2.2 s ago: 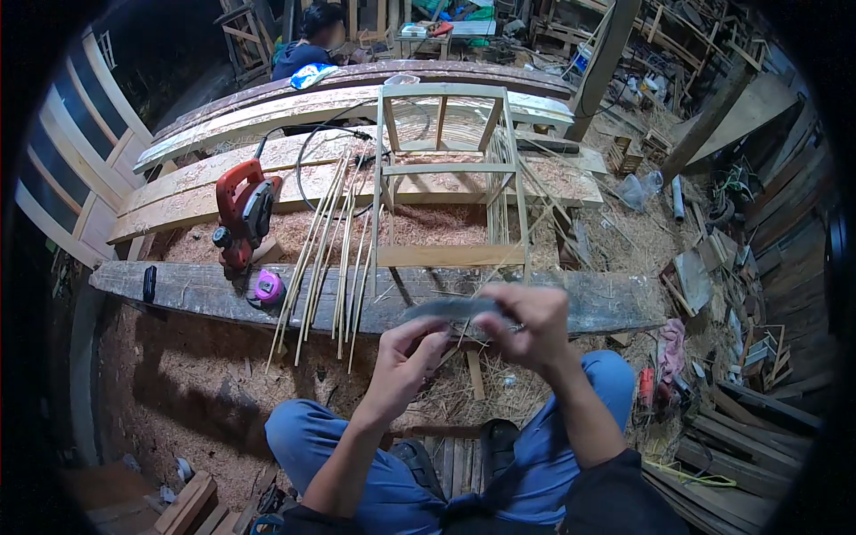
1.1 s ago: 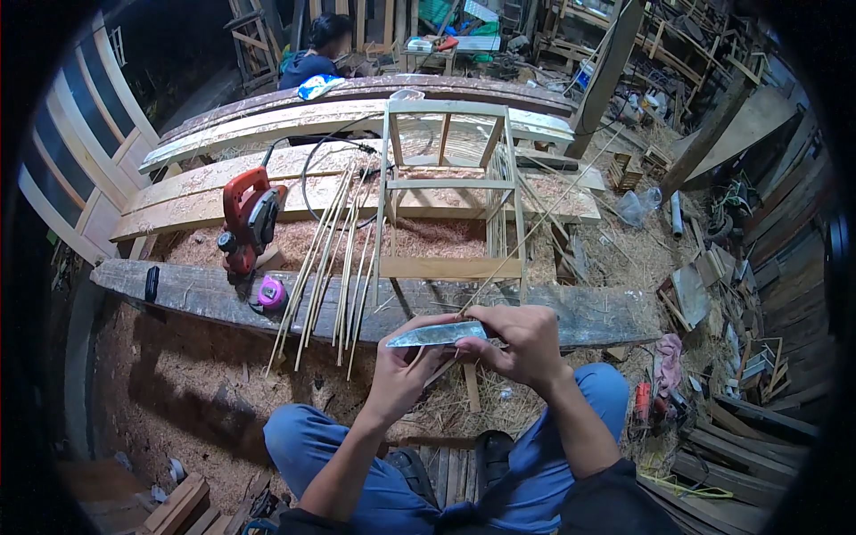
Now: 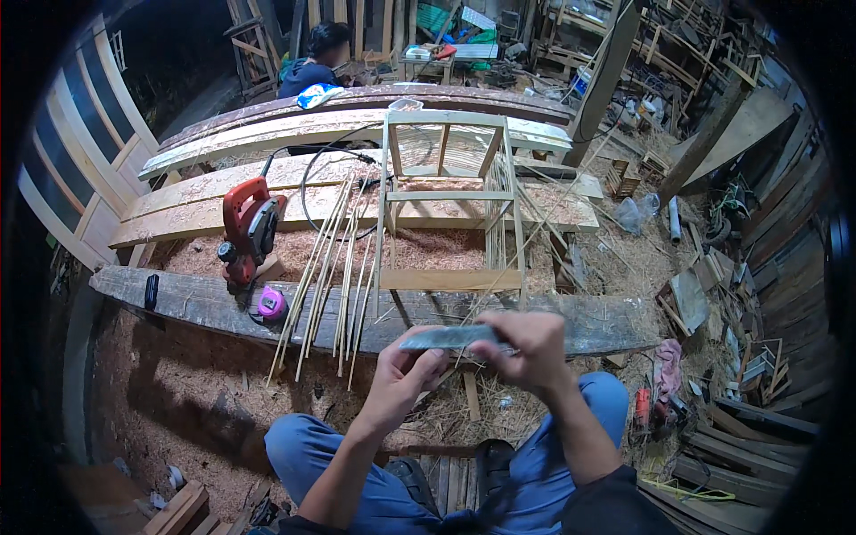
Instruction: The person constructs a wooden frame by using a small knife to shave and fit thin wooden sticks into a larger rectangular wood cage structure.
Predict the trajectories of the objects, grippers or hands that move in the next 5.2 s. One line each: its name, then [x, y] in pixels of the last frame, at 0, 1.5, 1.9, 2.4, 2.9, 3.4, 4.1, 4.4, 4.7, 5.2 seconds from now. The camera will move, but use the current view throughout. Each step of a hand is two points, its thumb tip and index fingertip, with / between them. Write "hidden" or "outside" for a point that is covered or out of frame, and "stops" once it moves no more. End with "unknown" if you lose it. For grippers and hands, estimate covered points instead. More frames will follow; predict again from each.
small knife with dark handle: [476, 336] [462, 352] [466, 344] [477, 331] [462, 350] [495, 310] [484, 328] [470, 345] [468, 350] [490, 334]
thin wooden stick: [527, 243] [517, 253] [509, 271] [498, 282] [530, 256] [484, 309] [489, 299] [512, 260] [514, 271] [489, 292]
left hand: [438, 349]/[449, 331] [447, 353]/[450, 344] [448, 349]/[448, 338] [437, 349]/[443, 338] [443, 349]/[452, 339] [444, 351]/[458, 333] [443, 357]/[457, 330] [443, 358]/[456, 325] [444, 365]/[459, 336] [442, 367]/[463, 348]
right hand: [466, 348]/[481, 318] [453, 366]/[469, 339] [457, 355]/[469, 328] [460, 345]/[473, 320] [452, 359]/[466, 333] [483, 323]/[499, 305] [465, 349]/[477, 330] [459, 358]/[471, 335] [457, 364]/[467, 336] [472, 349]/[485, 325]

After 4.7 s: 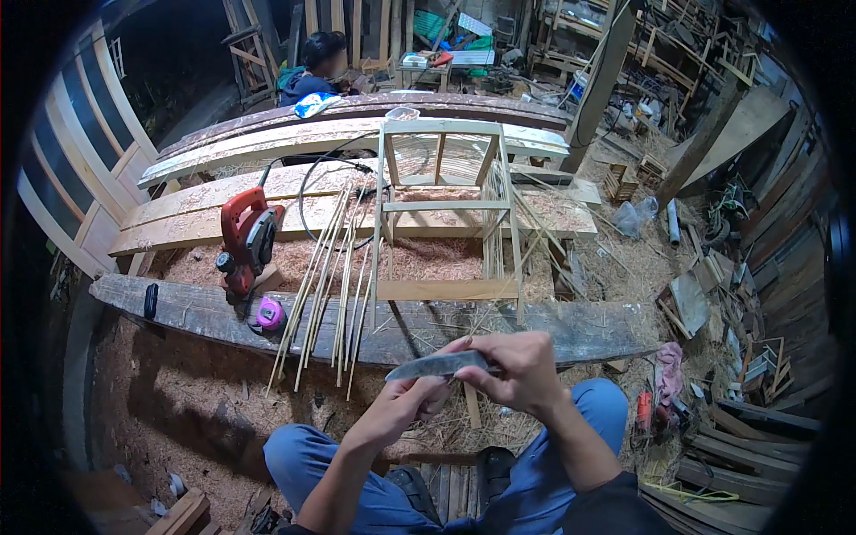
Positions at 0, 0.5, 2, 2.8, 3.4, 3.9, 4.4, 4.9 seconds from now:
small knife with dark handle: [465, 361] [487, 345] [515, 323] [459, 365] [470, 355] [461, 360] [493, 324] [499, 316]
thin wooden stick: [511, 281] [486, 302] [521, 285] [505, 276] [522, 286] [506, 289] [475, 328] [475, 325]
right hand: [454, 375]/[464, 347] [469, 360]/[482, 336] [493, 339]/[507, 322] [453, 377]/[453, 319] [459, 372]/[463, 304] [453, 375]/[461, 340] [471, 350]/[484, 324] [485, 328]/[502, 312]

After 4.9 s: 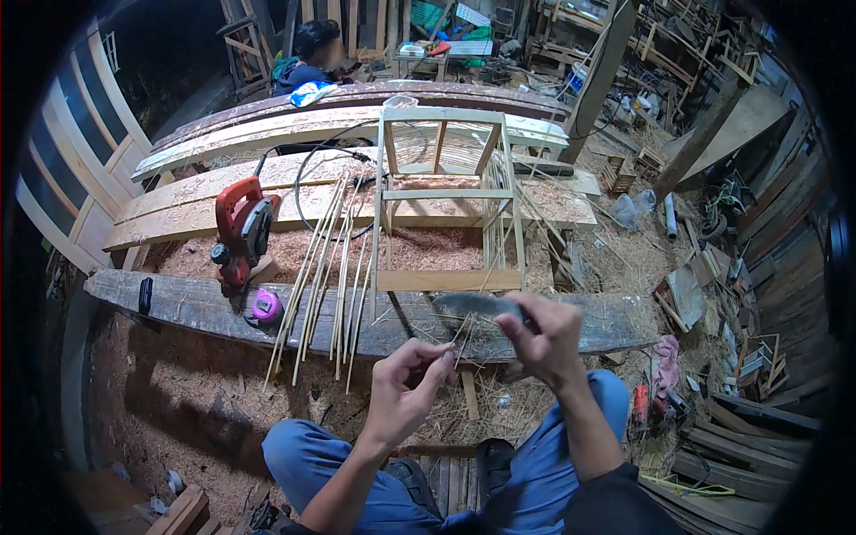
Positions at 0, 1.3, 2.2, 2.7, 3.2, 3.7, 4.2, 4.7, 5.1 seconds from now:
small knife with dark handle: [502, 308] [492, 315] [458, 349] [492, 314] [452, 357] [473, 342] [462, 346] [486, 319] [476, 331]
thin wooden stick: [477, 317] [474, 316] [487, 295] [473, 317] [482, 305] [480, 305] [486, 296] [493, 286] [488, 303]
right hand: [488, 320]/[505, 304] [473, 336]/[488, 321] [450, 359]/[471, 344] [475, 334]/[495, 323] [445, 366]/[466, 348] [464, 351]/[484, 338] [452, 356]/[472, 341] [472, 331]/[498, 327] [469, 336]/[495, 331]

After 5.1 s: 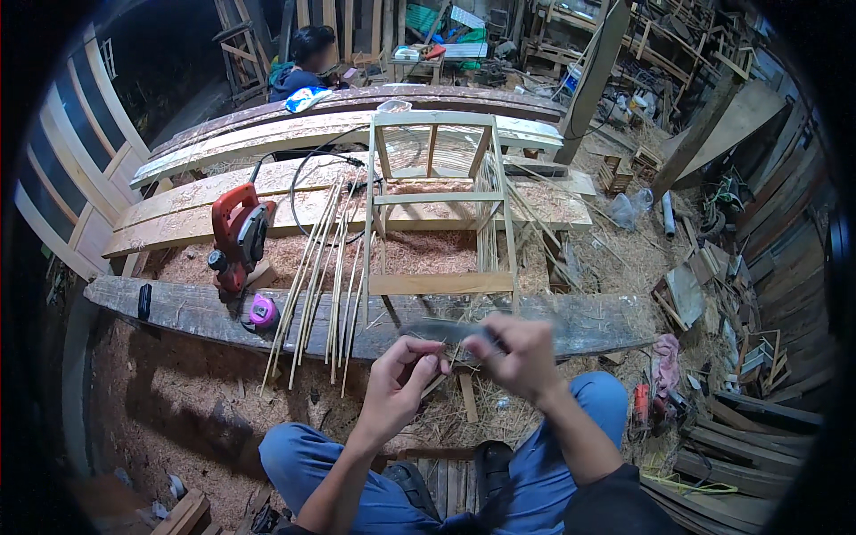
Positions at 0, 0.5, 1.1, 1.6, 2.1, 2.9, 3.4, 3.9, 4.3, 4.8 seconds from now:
small knife with dark handle: [469, 333] [470, 331] [448, 361] [494, 314] [457, 357] [476, 333] [461, 354] [486, 332] [475, 346] [483, 338]
thin wooden stick: [481, 305] [492, 276] [475, 305] [486, 279] [482, 297] [483, 300] [478, 296] [482, 292] [504, 277] [494, 288]
left hand: [434, 356]/[441, 348] [435, 355]/[445, 342] [437, 358]/[443, 345] [438, 363]/[448, 342] [442, 361]/[450, 335] [437, 360]/[444, 324] [440, 370]/[450, 332] [440, 365]/[451, 331] [446, 374]/[461, 343] [439, 374]/[455, 337]
right hand: [462, 338]/[489, 332] [454, 354]/[475, 337] [437, 375]/[459, 359] [469, 337]/[495, 334] [450, 362]/[481, 352] [460, 348]/[493, 341] [455, 358]/[487, 349] [470, 343]/[506, 338] [461, 360]/[488, 344] [469, 351]/[502, 344]

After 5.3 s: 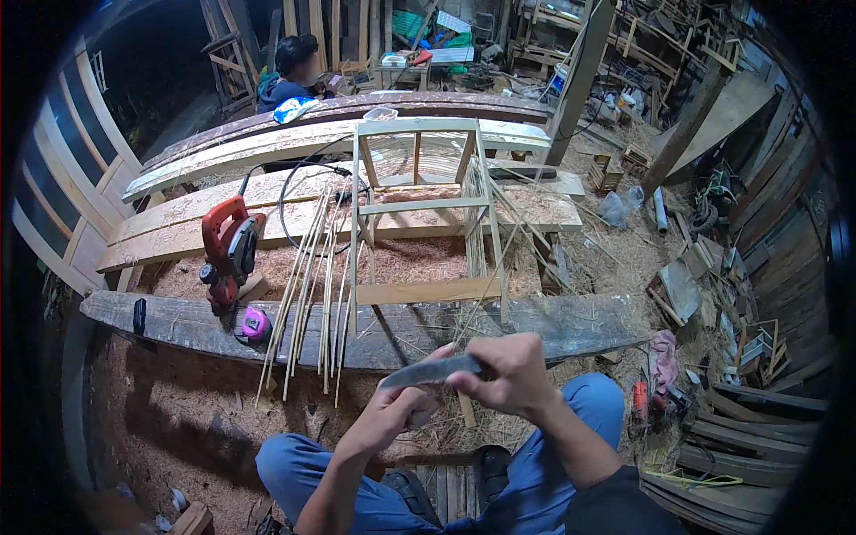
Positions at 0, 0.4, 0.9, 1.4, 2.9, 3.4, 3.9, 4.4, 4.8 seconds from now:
small knife with dark handle: [456, 365] [451, 363] [457, 357] [493, 322] [546, 301] [519, 321] [516, 297] stops
thin wooden stick: [488, 288] [466, 302] [464, 306] [464, 317] [479, 308] [471, 297] [479, 339] [445, 354] [468, 372]
left hand: [427, 392]/[447, 357] [424, 373]/[435, 341] [424, 380]/[434, 339] [431, 382]/[446, 344] [414, 396]/[434, 359] [418, 362]/[420, 350] [408, 358]/[417, 345] [397, 352]/[412, 342] [434, 345]/[430, 305]
right hand: [443, 377]/[480, 364] [437, 377]/[474, 360] [441, 371]/[477, 357] [468, 341]/[501, 334] [541, 314]/[547, 320] [525, 348]/[526, 323] [550, 338]/[556, 332] [443, 372]/[438, 353] [459, 314]/[462, 316]

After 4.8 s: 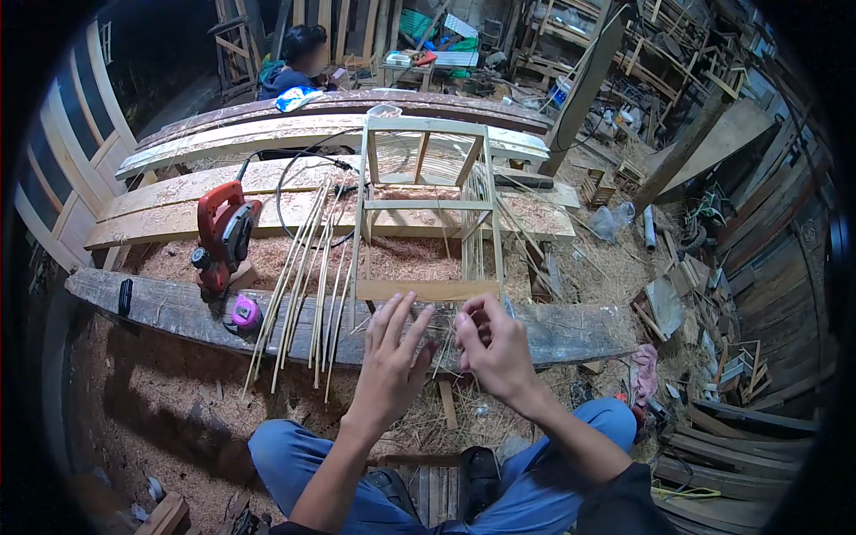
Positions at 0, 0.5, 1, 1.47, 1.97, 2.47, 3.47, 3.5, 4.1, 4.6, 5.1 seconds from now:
thin wooden stick: [463, 374] [485, 393] [497, 385] [483, 389] [481, 388] [481, 388] [479, 386] [479, 386] [481, 382] [490, 368] [484, 346]
left hand: [429, 345]/[429, 305] [421, 334]/[429, 301] [435, 324]/[456, 293] stops
right hand: [458, 316]/[460, 318] [477, 305]/[484, 309] [477, 313]/[488, 315] [474, 317]/[485, 321] [471, 317]/[483, 319] [473, 316]/[484, 319] [472, 315]/[482, 317] [472, 315]/[482, 317] [474, 312]/[484, 314] [482, 293]/[488, 298] [478, 279]/[485, 287]

